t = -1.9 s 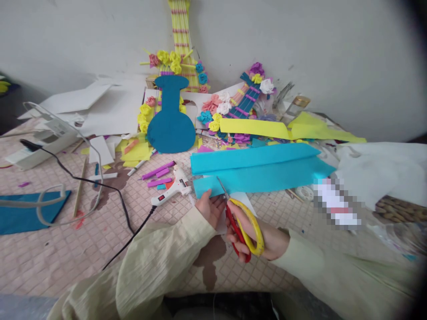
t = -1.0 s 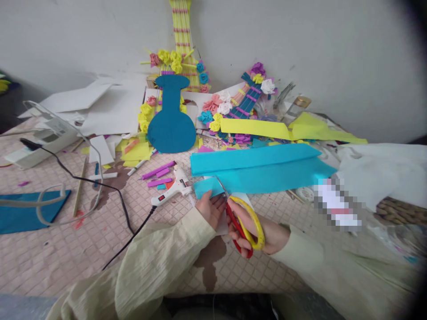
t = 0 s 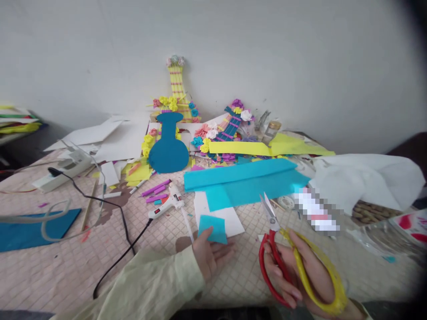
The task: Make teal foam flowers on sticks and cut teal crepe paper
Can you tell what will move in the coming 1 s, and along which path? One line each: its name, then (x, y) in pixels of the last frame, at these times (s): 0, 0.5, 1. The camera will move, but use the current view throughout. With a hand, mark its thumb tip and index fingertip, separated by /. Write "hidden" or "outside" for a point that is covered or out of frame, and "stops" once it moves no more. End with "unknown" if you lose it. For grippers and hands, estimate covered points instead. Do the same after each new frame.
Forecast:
red and yellow scissors: (280, 240) (316, 253) (320, 253)
left hand: (216, 228)/(227, 237) (245, 217)/(246, 207) (235, 194)/(235, 195)
right hand: (284, 231)/(273, 262) (320, 238)/(295, 251) (320, 238)/(307, 252)

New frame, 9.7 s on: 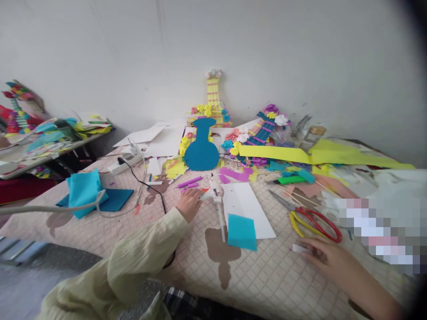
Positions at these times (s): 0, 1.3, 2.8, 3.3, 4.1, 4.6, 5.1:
small teal crepe paper square: (242, 232) (242, 232) (248, 219) (248, 220) (248, 217) (248, 218) (247, 211)
small white foam piece: (300, 249) (260, 210) (247, 216) (247, 215) (246, 218) (260, 205) hidden
left hand: (202, 202)/(205, 195) (235, 218)/(242, 212) (244, 221)/(242, 215) (243, 217)/(243, 215) (242, 219)/(243, 218) (245, 227)/(244, 228) (245, 215)/(245, 217)
right hand: (300, 250)/(296, 243) (261, 215)/(258, 212) (251, 218)/(249, 216) (252, 217)/(249, 216) (251, 218)/(250, 219) (260, 206)/(261, 207) (258, 223)/(253, 215)

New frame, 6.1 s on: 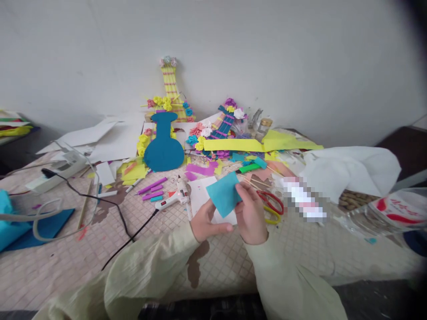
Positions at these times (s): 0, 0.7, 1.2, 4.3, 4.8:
red and yellow scissors: (269, 204) (256, 199) (270, 185) (223, 204) (222, 202)
small teal crepe paper square: (224, 194) (204, 187) (194, 158) (200, 156) (201, 157)
left hand: (233, 229)/(233, 195) (203, 186)/(209, 179) (192, 159)/(196, 149) (199, 157)/(206, 150) (199, 158)/(203, 151)
right hand: (237, 185)/(237, 187) (262, 208)/(261, 199) (256, 197)/(256, 184) (219, 193)/(213, 191) (214, 194)/(211, 195)

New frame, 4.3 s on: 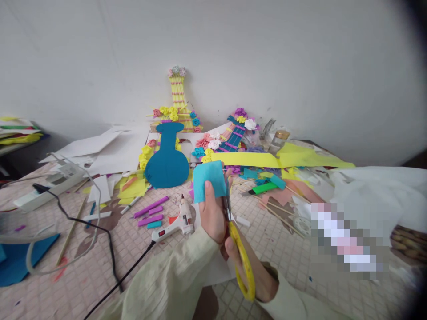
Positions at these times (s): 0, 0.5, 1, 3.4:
right hand: (232, 231)/(224, 225) (228, 237)/(223, 234) (222, 237)/(222, 235) (224, 235)/(223, 249)

